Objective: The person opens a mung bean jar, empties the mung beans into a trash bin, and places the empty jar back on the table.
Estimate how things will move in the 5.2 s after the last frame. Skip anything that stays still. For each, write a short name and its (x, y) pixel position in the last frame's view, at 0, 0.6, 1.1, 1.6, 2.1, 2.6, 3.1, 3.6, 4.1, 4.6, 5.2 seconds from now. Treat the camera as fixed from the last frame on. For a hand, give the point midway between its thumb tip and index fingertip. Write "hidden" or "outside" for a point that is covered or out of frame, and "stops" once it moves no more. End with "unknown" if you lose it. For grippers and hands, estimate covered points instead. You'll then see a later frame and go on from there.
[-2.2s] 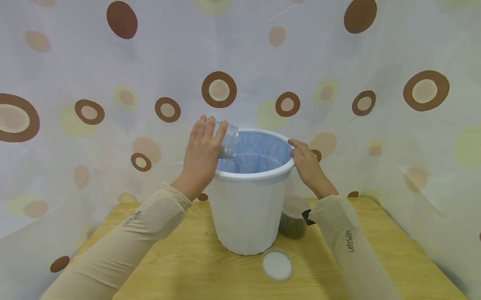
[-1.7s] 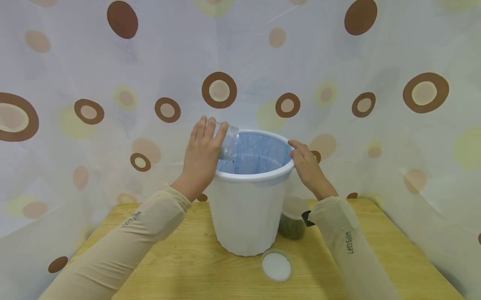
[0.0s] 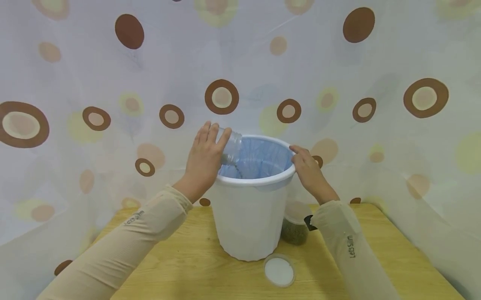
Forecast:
clear open plastic jar: (227, 147) (228, 147) (230, 146) (231, 145) (232, 146) (232, 144) (234, 145) (233, 151) (236, 140) (231, 148) (231, 148)
left hand: (229, 145) (229, 143) (231, 141) (231, 140) (233, 139) (232, 138) (234, 138) (239, 143) (238, 138) stops

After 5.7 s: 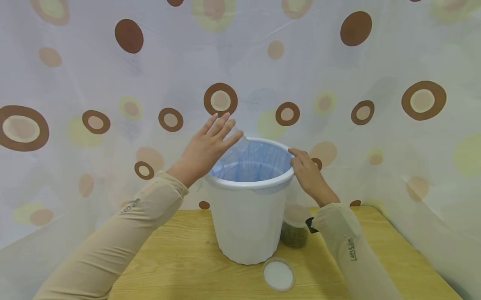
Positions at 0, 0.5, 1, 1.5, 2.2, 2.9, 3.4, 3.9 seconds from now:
clear open plastic jar: (229, 148) (229, 153) (231, 147) (225, 141) (217, 144) (204, 149) (191, 154) (190, 184)
left hand: (234, 138) (238, 149) (237, 148) (230, 143) (224, 146) (212, 150) (200, 156) (200, 188)

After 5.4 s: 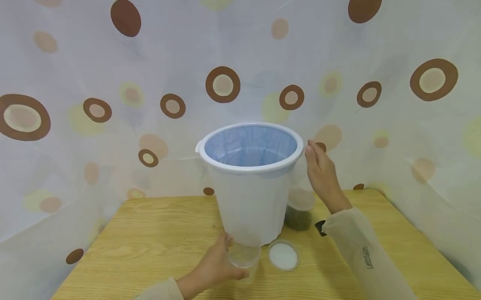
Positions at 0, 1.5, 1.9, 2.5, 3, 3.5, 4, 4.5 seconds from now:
left hand: (247, 249) (246, 234) (293, 240) (307, 225) (305, 222) (303, 221) (309, 224) (304, 213)

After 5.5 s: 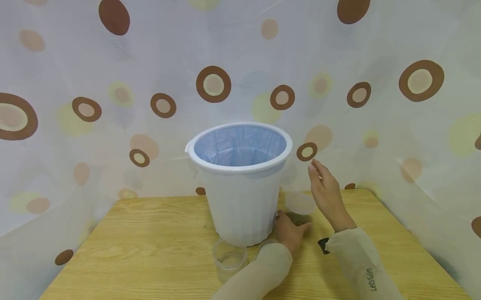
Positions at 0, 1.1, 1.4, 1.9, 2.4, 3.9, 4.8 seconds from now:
lidded jar of mung beans: (299, 212) (304, 223) (295, 224) (282, 228) (260, 222) (250, 224) (251, 224)
left hand: (300, 213) (310, 227) (300, 229) (286, 229) (271, 220) (257, 224) (259, 225)
right hand: (315, 162) (314, 163) (312, 168) (310, 172) (296, 176) (259, 205) (264, 205)

